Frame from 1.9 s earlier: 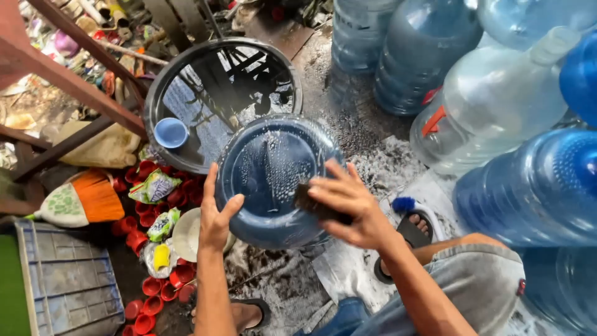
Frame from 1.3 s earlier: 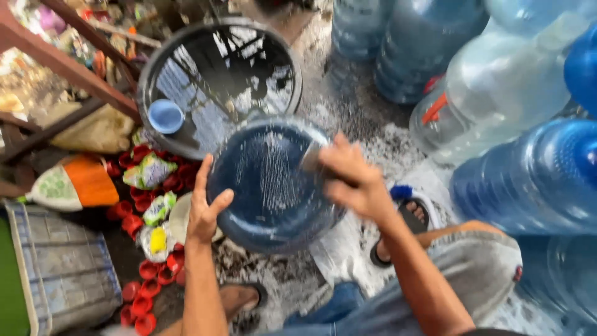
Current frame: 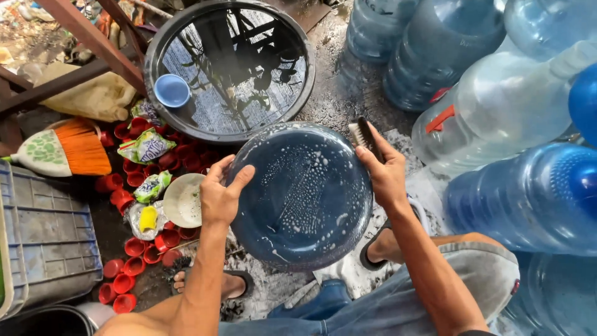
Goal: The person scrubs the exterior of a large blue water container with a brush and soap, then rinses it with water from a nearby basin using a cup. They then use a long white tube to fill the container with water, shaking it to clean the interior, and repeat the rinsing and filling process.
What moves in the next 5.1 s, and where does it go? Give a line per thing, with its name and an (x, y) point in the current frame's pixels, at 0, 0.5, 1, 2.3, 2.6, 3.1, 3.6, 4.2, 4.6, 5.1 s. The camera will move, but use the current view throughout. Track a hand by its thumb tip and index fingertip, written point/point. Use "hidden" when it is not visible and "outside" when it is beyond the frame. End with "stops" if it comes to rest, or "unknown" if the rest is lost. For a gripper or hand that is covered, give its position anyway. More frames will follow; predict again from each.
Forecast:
large dark blue water jug: (299, 197) (280, 199) (315, 196) (314, 195) (311, 190) (303, 197) (309, 204) (330, 184) (326, 180) (323, 178)
dark hand scrub brush: (364, 138) (336, 152) (252, 184) (269, 215) (263, 214) (246, 201) (240, 200) (267, 174) (252, 184) (260, 190)
left hand: (254, 168)/(235, 156) (224, 190)/(238, 183) (251, 205)/(266, 204) (259, 205)/(265, 200) (255, 204)/(261, 196) (240, 194)/(248, 187) (228, 189)/(235, 190) (271, 180)/(259, 176) (260, 195)/(245, 181) (270, 205)/(256, 187)
right hand: (358, 146)/(366, 123) (332, 165)/(340, 134) (255, 198)/(251, 175) (357, 141)/(363, 152) (358, 136)/(360, 145) (344, 148)/(343, 154) (375, 154)/(372, 152) (408, 144)/(413, 139) (404, 144)/(409, 140) (401, 141)/(404, 136)

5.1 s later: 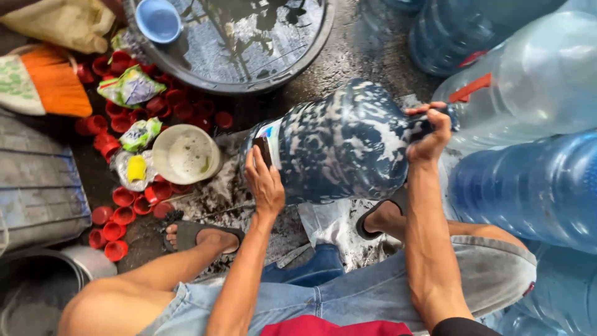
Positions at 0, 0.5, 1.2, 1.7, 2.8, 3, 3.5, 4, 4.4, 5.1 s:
large dark blue water jug: (334, 145) (329, 139) (324, 141) (316, 151) (281, 92) (286, 86) (295, 84) (326, 110) (329, 108) (329, 95)
dark hand scrub brush: (262, 151) (272, 160) (301, 168) (272, 105) hidden hidden hidden hidden hidden hidden
small blue plastic cup: (159, 21) (159, 21) (159, 21) (159, 21) (159, 21) (157, 25) (218, 37) outside outside (216, 47)
left hand: (272, 168)/(257, 148) (285, 174)/(264, 156) (313, 186)/(301, 163) (290, 123)/(277, 98) (169, 34)/(190, 49) (162, 23)/(185, 49) (218, 53)/(222, 52) outside outside (225, 65)/(196, 42)
right hand: (431, 112)/(435, 105) (430, 108)/(435, 106) (431, 113)/(434, 116) (415, 127)/(419, 122) (284, 75)/(298, 65) (283, 80)/(298, 67) (287, 78)/(299, 65) (324, 57)/(333, 41) (322, 54)/(346, 19) (322, 104)/(329, 49)

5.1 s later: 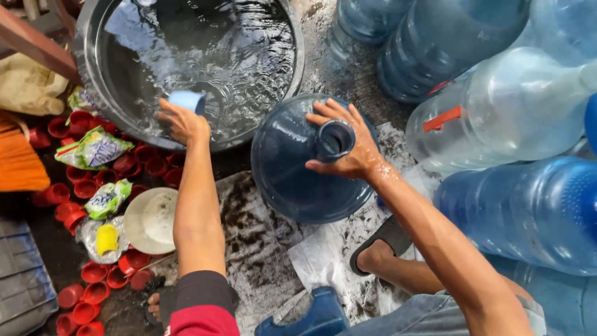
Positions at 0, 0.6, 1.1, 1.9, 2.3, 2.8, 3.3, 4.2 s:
large dark blue water jug: (312, 161) (310, 172) (300, 173) (315, 157) (315, 158) (309, 176) (304, 179) (305, 170)
small blue plastic cup: (186, 103) (299, 42) (309, 76) (187, 94) (226, 82) (292, 81) (289, 99) (244, 88)
left hand: (197, 118)/(164, 100) (298, 75)/(299, 66) (290, 74)/(273, 55) (199, 115)/(166, 90) (226, 98)/(234, 102) (293, 114)/(271, 87) (287, 125)/(251, 80) (227, 103)/(190, 70)
right hand: (307, 171)/(308, 115) (306, 171)/(320, 129) (270, 154)/(287, 129) (303, 152)/(315, 124) (305, 153)/(339, 112) (303, 149)/(329, 125) (288, 174)/(290, 157) (287, 169)/(297, 157)

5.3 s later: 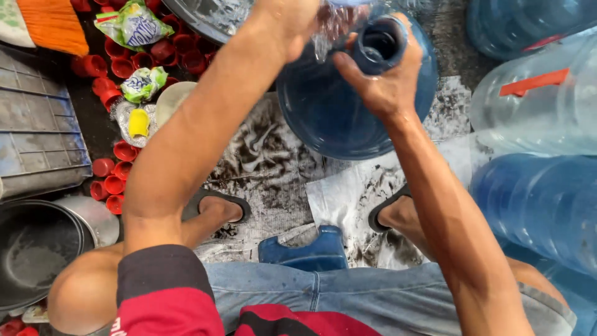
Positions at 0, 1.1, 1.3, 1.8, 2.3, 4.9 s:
large dark blue water jug: (354, 89) (359, 102) stops
small blue plastic cup: (345, 5) (346, 12) (274, 8) (274, 14) outside outside
long white tube with blue brush tip: (447, 176) (447, 176) (447, 176) (441, 213) (522, 168) (551, 38)
left hand: outside (295, 7)/outside (260, 13)/outside (269, 21)/(256, 10) outside (531, 120)/outside
right hand: (338, 53)/(361, 38) (417, 112)/(425, 64) (456, 146)/(473, 141) (442, 185)/(451, 187) (538, 68)/(539, 80) unknown

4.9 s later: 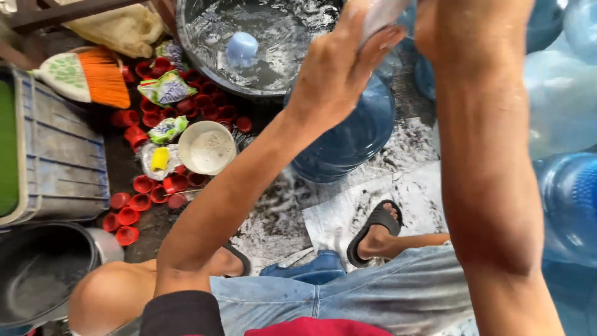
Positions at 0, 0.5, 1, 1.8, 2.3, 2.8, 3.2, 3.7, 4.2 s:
large dark blue water jug: (350, 131) (350, 131) (350, 131) (350, 131) (350, 131) (350, 131) (350, 131) (350, 131) (338, 134)
long white tube with blue brush tip: hidden (410, 69) (372, 78) (219, 118) (179, 90) (173, 60) (177, 43) (172, 52) (169, 49)
left hand: (391, 47)/(375, 11) (261, 165)/(249, 166) (244, 127)/(239, 123) (294, 63)/(281, 66) (288, 72)/(244, 81) (270, 63)/(250, 54) (273, 65)/(264, 51) (267, 62)/(259, 59) (284, 72)/(283, 77)

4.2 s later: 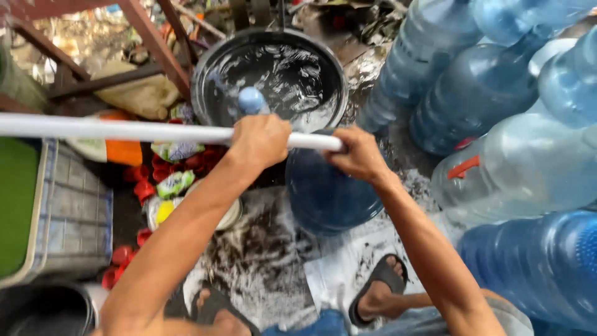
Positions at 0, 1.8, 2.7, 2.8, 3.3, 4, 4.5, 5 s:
large dark blue water jug: (333, 187) (367, 156) (368, 157) (367, 164) (375, 181) (371, 172) (368, 178) (384, 187)
small blue plastic cup: (252, 101) (252, 101) (286, 125) (294, 124) (302, 187) (278, 219) (284, 212) (284, 212)
long white tube with blue brush tip: (177, 133) (245, 85) (236, 60) (235, 63) (385, 124) (276, 75) (235, 67) (217, 76)
left hand: (280, 137)/(279, 141) (230, 89)/(242, 94) (276, 146)/(286, 136) (279, 143)/(291, 136) (289, 207)/(297, 206) (283, 212)/(285, 218) (325, 119)/(344, 135) (186, 37)/(176, 59)
right hand: (325, 157)/(327, 145) (376, 109)/(385, 120) (359, 104)/(367, 104) (360, 108)/(369, 109) (385, 127)/(399, 129) (380, 126)/(392, 129) (368, 124)/(377, 127) (390, 135)/(401, 142)

